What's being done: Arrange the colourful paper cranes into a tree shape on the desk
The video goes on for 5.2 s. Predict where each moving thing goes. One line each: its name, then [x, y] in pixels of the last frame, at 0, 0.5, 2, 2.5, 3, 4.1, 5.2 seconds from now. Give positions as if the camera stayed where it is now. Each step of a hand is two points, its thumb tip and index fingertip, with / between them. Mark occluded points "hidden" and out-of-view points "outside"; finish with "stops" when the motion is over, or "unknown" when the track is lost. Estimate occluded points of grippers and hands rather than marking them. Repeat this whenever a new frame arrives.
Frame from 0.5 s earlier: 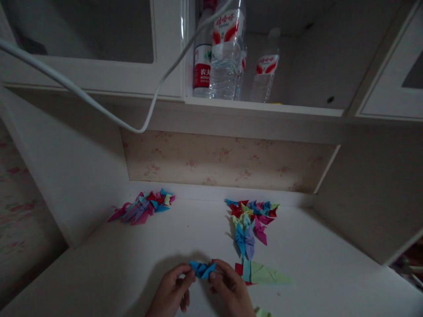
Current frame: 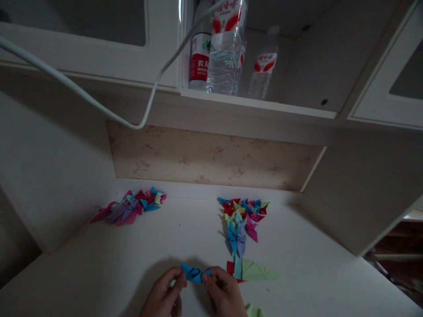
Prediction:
small blue paper crane: [194, 274] [204, 263] hidden [267, 210] stops
right hand: [203, 274]/[203, 286] [214, 264]/[211, 267] unknown

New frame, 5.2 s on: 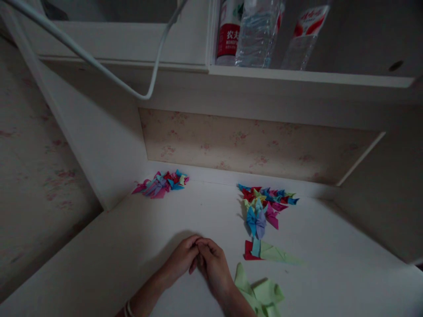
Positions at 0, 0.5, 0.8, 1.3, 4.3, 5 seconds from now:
small light green paper crane: [182, 180] [182, 180] [182, 180] [182, 180] hidden [196, 191]
left hand: [204, 244]/[207, 248] [203, 247]/[206, 248] [202, 249]/[205, 249] [204, 247]/[206, 250] [187, 182]/[183, 179] [194, 189]/[193, 191]

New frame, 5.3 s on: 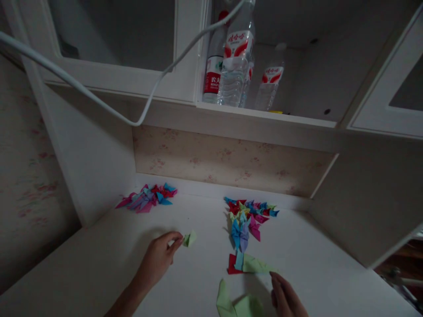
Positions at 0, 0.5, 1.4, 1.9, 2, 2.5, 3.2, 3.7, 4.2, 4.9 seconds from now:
small light green paper crane: [189, 240] [201, 255] [217, 251] [276, 218] [278, 217] [277, 217] [275, 216] [274, 217] stops
left hand: [182, 236]/[184, 239] [193, 255]/[195, 251] [208, 248]/[206, 247] [266, 214]/[266, 217] [270, 212]/[269, 215] [274, 213]/[272, 212] [271, 214]/[267, 208] unknown

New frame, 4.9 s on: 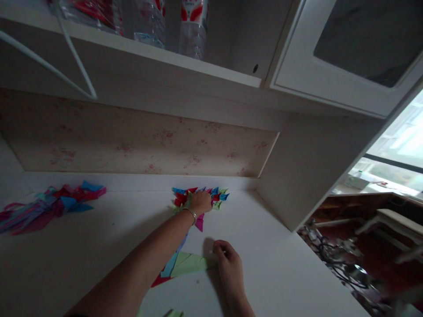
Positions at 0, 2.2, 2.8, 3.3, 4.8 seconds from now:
larger blue paper crane: [77, 206] [83, 210] [107, 285] [112, 286] [108, 288]
left hand: [211, 205]/[209, 199] [64, 304]/[68, 303] [65, 304]/[86, 299] [82, 303]/[95, 307] [72, 304]/[95, 296]
right hand: [216, 245]/[212, 245] [70, 211]/[75, 207] [88, 287]/[109, 262] [94, 287]/[108, 276] [87, 294]/[90, 306]

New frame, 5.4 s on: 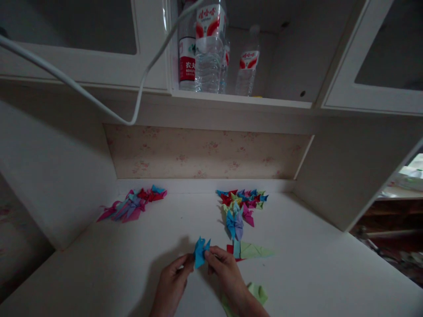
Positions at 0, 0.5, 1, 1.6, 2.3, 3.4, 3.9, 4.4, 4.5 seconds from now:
larger blue paper crane: [201, 252] [201, 261] [199, 260] [201, 263] [208, 254] [255, 214] stops
left hand: [195, 256]/[198, 257] [198, 257]/[198, 258] [195, 255]/[197, 257] [197, 258]/[200, 262] [194, 254]/[195, 256] [199, 257]/[198, 267] stops
right hand: [207, 251]/[201, 253] [203, 255]/[202, 262] [203, 253]/[201, 261] [205, 250]/[203, 257] [213, 243]/[211, 250] [257, 210]/[255, 212] [258, 210]/[255, 210] [268, 213]/[267, 209] [269, 222]/[268, 219]

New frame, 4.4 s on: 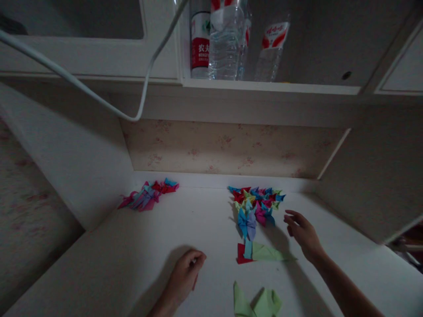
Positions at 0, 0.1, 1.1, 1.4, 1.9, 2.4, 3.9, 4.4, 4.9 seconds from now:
magenta paper crane: hidden hidden hidden [164, 201] [208, 238] [212, 247] [216, 260] stops
left hand: [206, 254]/[206, 261] [204, 252]/[205, 260] [160, 203]/[161, 204] [165, 207]/[167, 206] [204, 247]/[206, 248] [214, 260]/[208, 261] [219, 266]/[216, 275] [219, 267]/[217, 273] [219, 267]/[218, 270]
right hand: [285, 216]/[284, 211] [286, 226]/[284, 222] [230, 272]/[227, 279] [234, 263]/[232, 264] [227, 240]/[223, 236] [219, 255]/[215, 254] [221, 262]/[216, 259] [220, 261]/[214, 256] [221, 261]/[216, 259]

